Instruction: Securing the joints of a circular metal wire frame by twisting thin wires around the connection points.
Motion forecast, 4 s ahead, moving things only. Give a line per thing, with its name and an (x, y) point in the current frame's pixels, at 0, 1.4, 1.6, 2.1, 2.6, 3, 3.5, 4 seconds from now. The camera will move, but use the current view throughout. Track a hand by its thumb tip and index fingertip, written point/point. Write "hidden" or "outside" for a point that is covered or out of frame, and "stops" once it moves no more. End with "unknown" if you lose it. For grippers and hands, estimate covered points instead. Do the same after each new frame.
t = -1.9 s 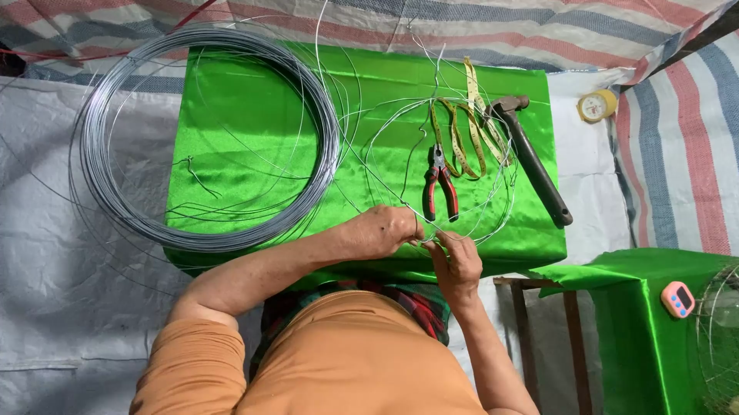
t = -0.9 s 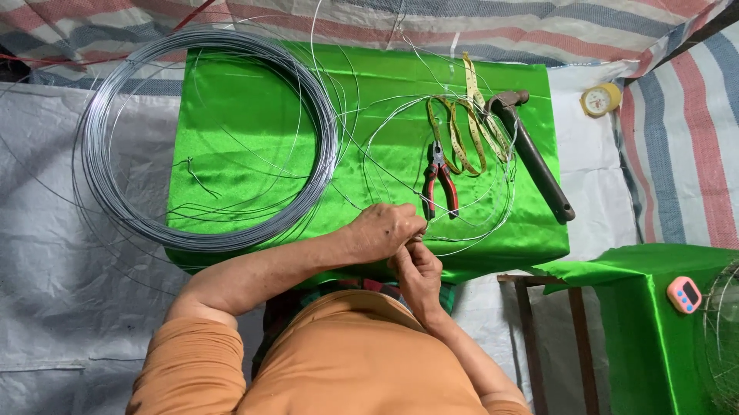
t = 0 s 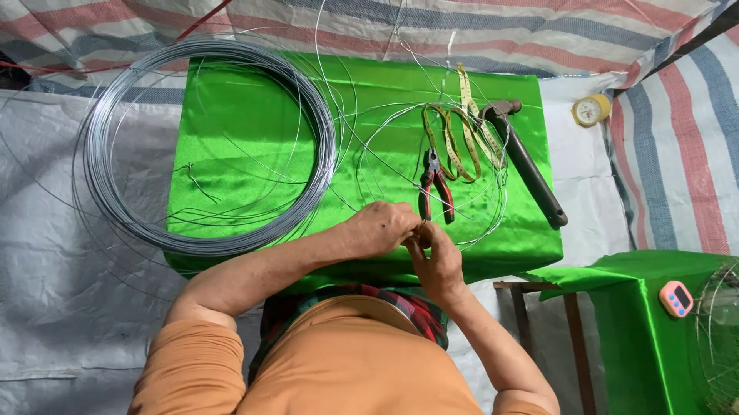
circular wire frame: (431, 173) (433, 179) (432, 179) (428, 181) (428, 182) (423, 177) (419, 188) (412, 199)
left hand: (414, 233)/(407, 232) (412, 236)/(423, 220) (415, 232)/(429, 224) (405, 264)/(428, 232) (409, 235)/(416, 222) (398, 233)/(403, 225) (386, 266)/(402, 246) (383, 284)/(378, 278)
right hand: (405, 236)/(419, 228) (405, 247)/(411, 248) (407, 248)/(415, 246) (411, 244)/(418, 243) (401, 241)/(408, 245) (388, 243)/(391, 249) (393, 262)/(392, 257) (489, 147)/(490, 144)

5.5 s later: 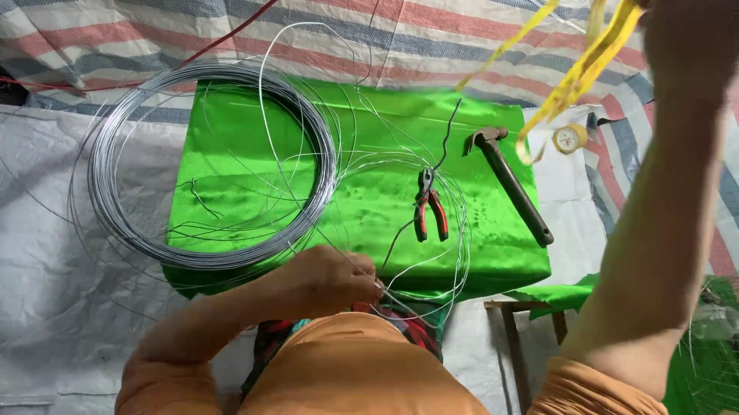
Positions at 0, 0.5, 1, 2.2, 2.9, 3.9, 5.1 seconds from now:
circular wire frame: (395, 228) (396, 226) (400, 218) (410, 201) stops
left hand: (376, 296)/(367, 302) (376, 284)/(371, 279) (392, 273)/(386, 266) (381, 254)/(413, 212) (379, 251)/(409, 210) (386, 258)/(415, 224) (395, 257)/(381, 256)

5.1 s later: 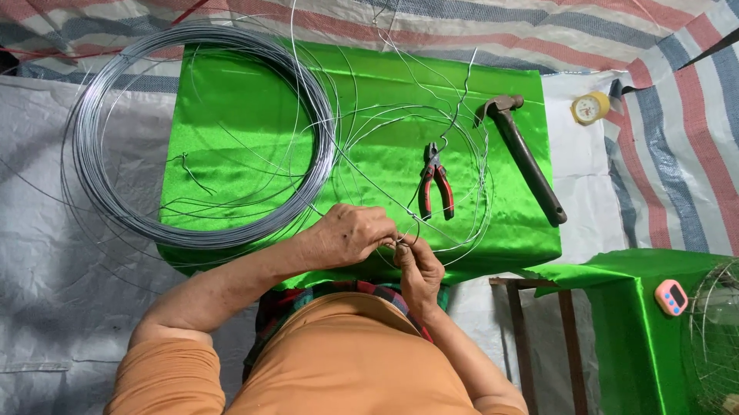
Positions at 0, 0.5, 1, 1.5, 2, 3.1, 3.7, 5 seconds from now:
circular wire frame: (411, 182) (412, 183) (415, 175) (421, 174) (420, 174) (414, 173) (413, 170) (417, 167)
left hand: (395, 241)/(381, 240) (398, 236)/(392, 241) (404, 229)/(394, 231) (408, 226)/(398, 224) (410, 223)/(398, 223) (395, 225)/(388, 223) (397, 225)/(391, 220) (401, 219)/(390, 218)
right hand: (402, 248)/(398, 237) (366, 282)/(362, 276) (422, 255)/(420, 250) (404, 230)/(410, 226) (402, 234)/(410, 225) (405, 225)/(402, 221) (403, 231)/(399, 221) (409, 224)/(404, 214)

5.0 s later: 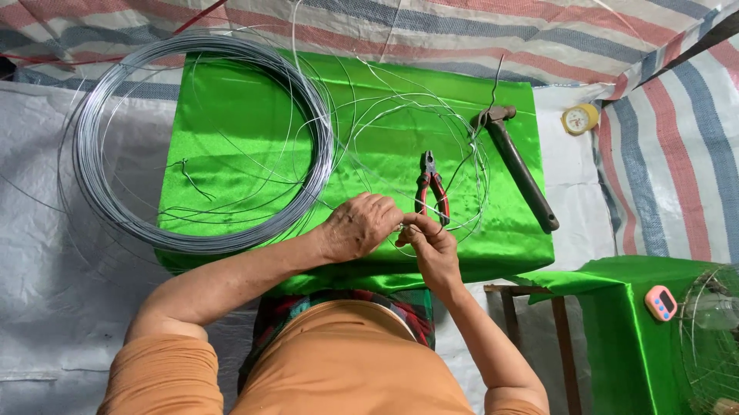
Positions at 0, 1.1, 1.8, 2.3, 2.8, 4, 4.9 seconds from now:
left hand: (400, 223)/(388, 222) (400, 221)/(392, 219) (404, 224)/(394, 224) (398, 224)/(393, 217) (401, 220)/(393, 220) (400, 229)/(402, 218) (397, 232)/(411, 247)
right hand: (407, 228)/(402, 218) (408, 225)/(401, 212) (411, 223)/(404, 214) (408, 224)/(401, 212) (410, 227)/(405, 217) (404, 232)/(398, 229) (404, 243)/(395, 246)

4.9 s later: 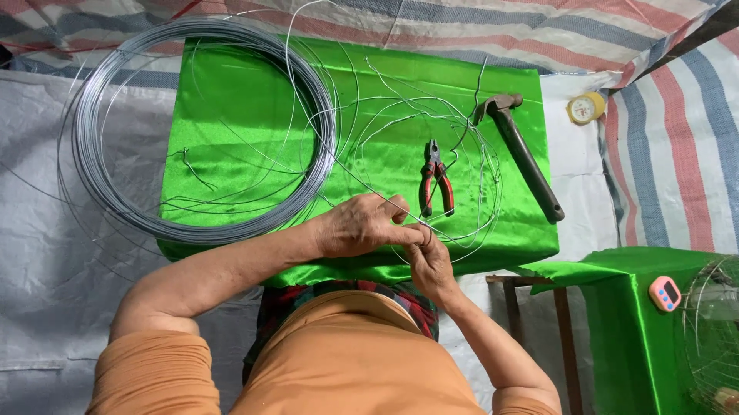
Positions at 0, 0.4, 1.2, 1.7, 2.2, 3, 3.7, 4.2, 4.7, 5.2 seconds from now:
circular wire frame: (425, 173) (426, 178) (424, 179) (427, 182) (424, 184) (424, 184) (423, 183) (418, 181) (407, 179) (397, 169)
left hand: (400, 224)/(415, 239) (398, 232)/(413, 243) (393, 244)/(385, 234) (391, 262)/(399, 248) (384, 258)/(381, 252) (380, 235)/(384, 234) (377, 226)/(381, 233) (358, 221)/(362, 221) (344, 202)/(352, 210) (322, 174)/(323, 187)
right hand: (407, 235)/(398, 238) (402, 238)/(397, 244) (394, 247)/(393, 240) (394, 250)/(391, 244) (386, 248)/(382, 244) (386, 245)/(384, 240) (387, 249)/(386, 238) (476, 215)/(487, 207) (485, 206)/(497, 198) (452, 227)/(458, 218)

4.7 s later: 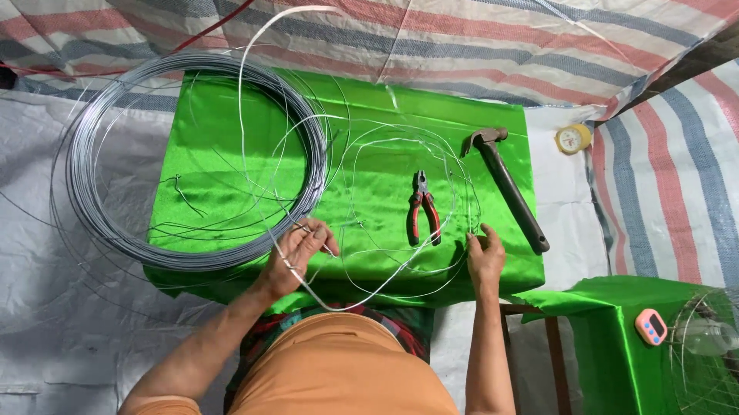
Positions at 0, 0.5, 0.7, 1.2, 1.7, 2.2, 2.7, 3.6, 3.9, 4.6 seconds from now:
circular wire frame: (393, 207) (382, 198) (388, 194) (377, 181) (381, 187) (375, 191) (375, 186) (376, 190) (377, 193) (386, 195)
left hand: (327, 231)/(334, 238) (306, 203)/(307, 215) (315, 199)/(314, 211) (287, 161)/(300, 171) (282, 168)/(294, 175) (284, 166)/(297, 177) (290, 157)/(304, 170) (295, 153)/(306, 165) (294, 158)/(304, 169) (301, 162)/(310, 174)
right hand: (470, 235)/(482, 227) (438, 254)/(444, 246) (428, 256)/(434, 248) (429, 254)/(431, 245) (431, 265)/(436, 249) (388, 278)/(385, 263) (360, 271)/(353, 266) (379, 250)/(379, 238) (471, 210)/(474, 207) (433, 109)/(448, 96)

